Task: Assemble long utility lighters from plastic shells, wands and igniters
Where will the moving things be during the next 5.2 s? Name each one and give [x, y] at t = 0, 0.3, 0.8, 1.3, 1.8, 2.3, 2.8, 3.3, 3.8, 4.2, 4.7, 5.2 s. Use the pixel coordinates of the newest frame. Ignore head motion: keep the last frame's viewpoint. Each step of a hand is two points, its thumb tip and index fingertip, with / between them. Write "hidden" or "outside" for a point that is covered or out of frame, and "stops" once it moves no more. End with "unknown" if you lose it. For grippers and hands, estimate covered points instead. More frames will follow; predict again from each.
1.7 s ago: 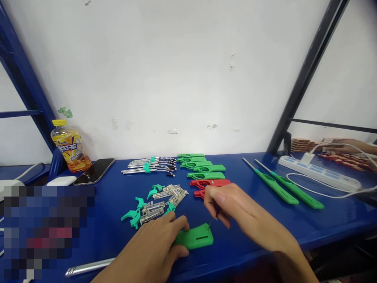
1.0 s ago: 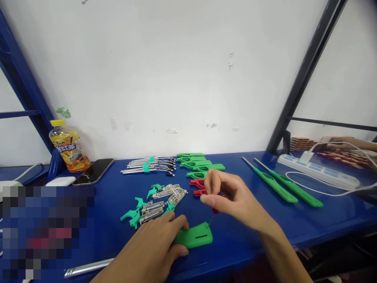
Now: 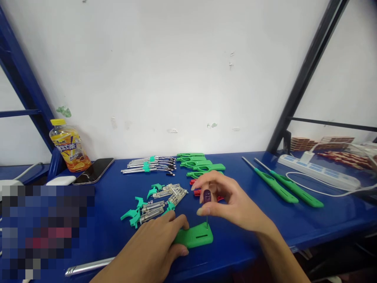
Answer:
small purple-handled screwdriver: [207, 204] [208, 206] [208, 206] [207, 206] [208, 206] [208, 205] [210, 207] [209, 208] [212, 206] [219, 199] [215, 208] [213, 207]
right hand: [193, 212]/[191, 196] [202, 194]/[189, 196] [206, 192]/[194, 193] [204, 196]/[191, 193] [198, 198]/[192, 191] [204, 196]/[192, 192] [207, 194]/[197, 193] [205, 198]/[199, 197] [212, 187]/[204, 205] [210, 208]/[217, 198] [209, 204]/[217, 199] [211, 191]/[209, 205]

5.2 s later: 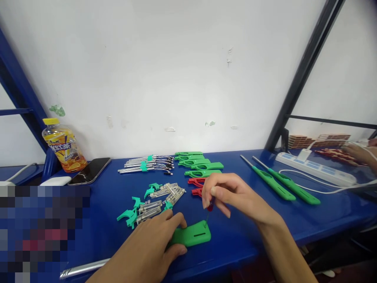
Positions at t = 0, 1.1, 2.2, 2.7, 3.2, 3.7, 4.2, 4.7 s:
green utility lighter: [190, 236] [190, 235] [171, 239] [180, 220] [211, 165] [220, 162] [218, 163] [206, 170]
small purple-handled screwdriver: [210, 207] [210, 196] [203, 217] stops
right hand: [208, 190]/[206, 205] [204, 196]/[209, 193] [199, 278]/[177, 225] [214, 267]/[167, 249] [212, 183]/[216, 178] [220, 179]/[223, 173] [216, 179]/[213, 170] [208, 190]/[202, 156]

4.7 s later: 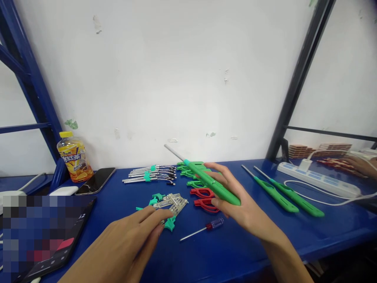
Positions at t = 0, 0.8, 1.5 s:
green utility lighter: [209, 181] [185, 221] [207, 181]
left hand: [163, 226]/[174, 215] [178, 222]/[179, 218] [171, 213]/[180, 205]
right hand: [211, 201]/[205, 167] [199, 246]/[177, 211] [212, 200]/[199, 173]

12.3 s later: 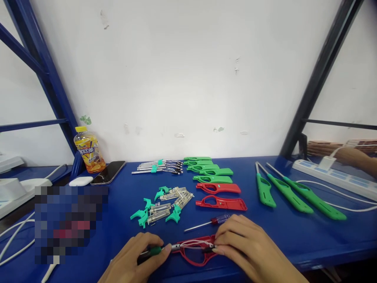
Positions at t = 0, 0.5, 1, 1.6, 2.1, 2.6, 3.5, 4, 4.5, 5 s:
red shell base half: [200, 248] [201, 249] [205, 247] [206, 249] [203, 248] [202, 249] [204, 250] [206, 250] stops
metal wand with teal collar and wires: [156, 251] [156, 251] [165, 248] [138, 256] [159, 251] [158, 252] [182, 243] [157, 248] [129, 255] [130, 257]
igniter with teal trigger: hidden hidden hidden hidden hidden [143, 220] [190, 244] [195, 248] [199, 251] [201, 250]

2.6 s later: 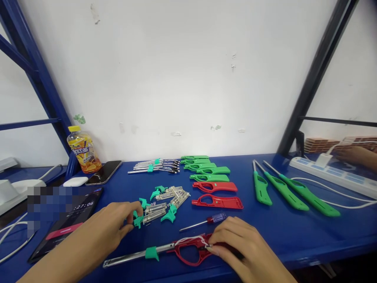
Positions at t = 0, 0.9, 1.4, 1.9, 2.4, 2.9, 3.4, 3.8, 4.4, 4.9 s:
red shell base half: [197, 248] [199, 249] [201, 249] [202, 250] [203, 251] [204, 253] stops
metal wand with teal collar and wires: [152, 252] [177, 243] [151, 249] [122, 256] [123, 258] [125, 255] [127, 253] [127, 253] [127, 254] [128, 260]
igniter with teal trigger: [138, 220] [185, 244] [190, 247] [194, 250] [196, 249] [197, 246] [198, 245] [199, 246] [199, 247] [200, 251]
left hand: [128, 221]/[139, 221] [163, 238]/[177, 246] unknown

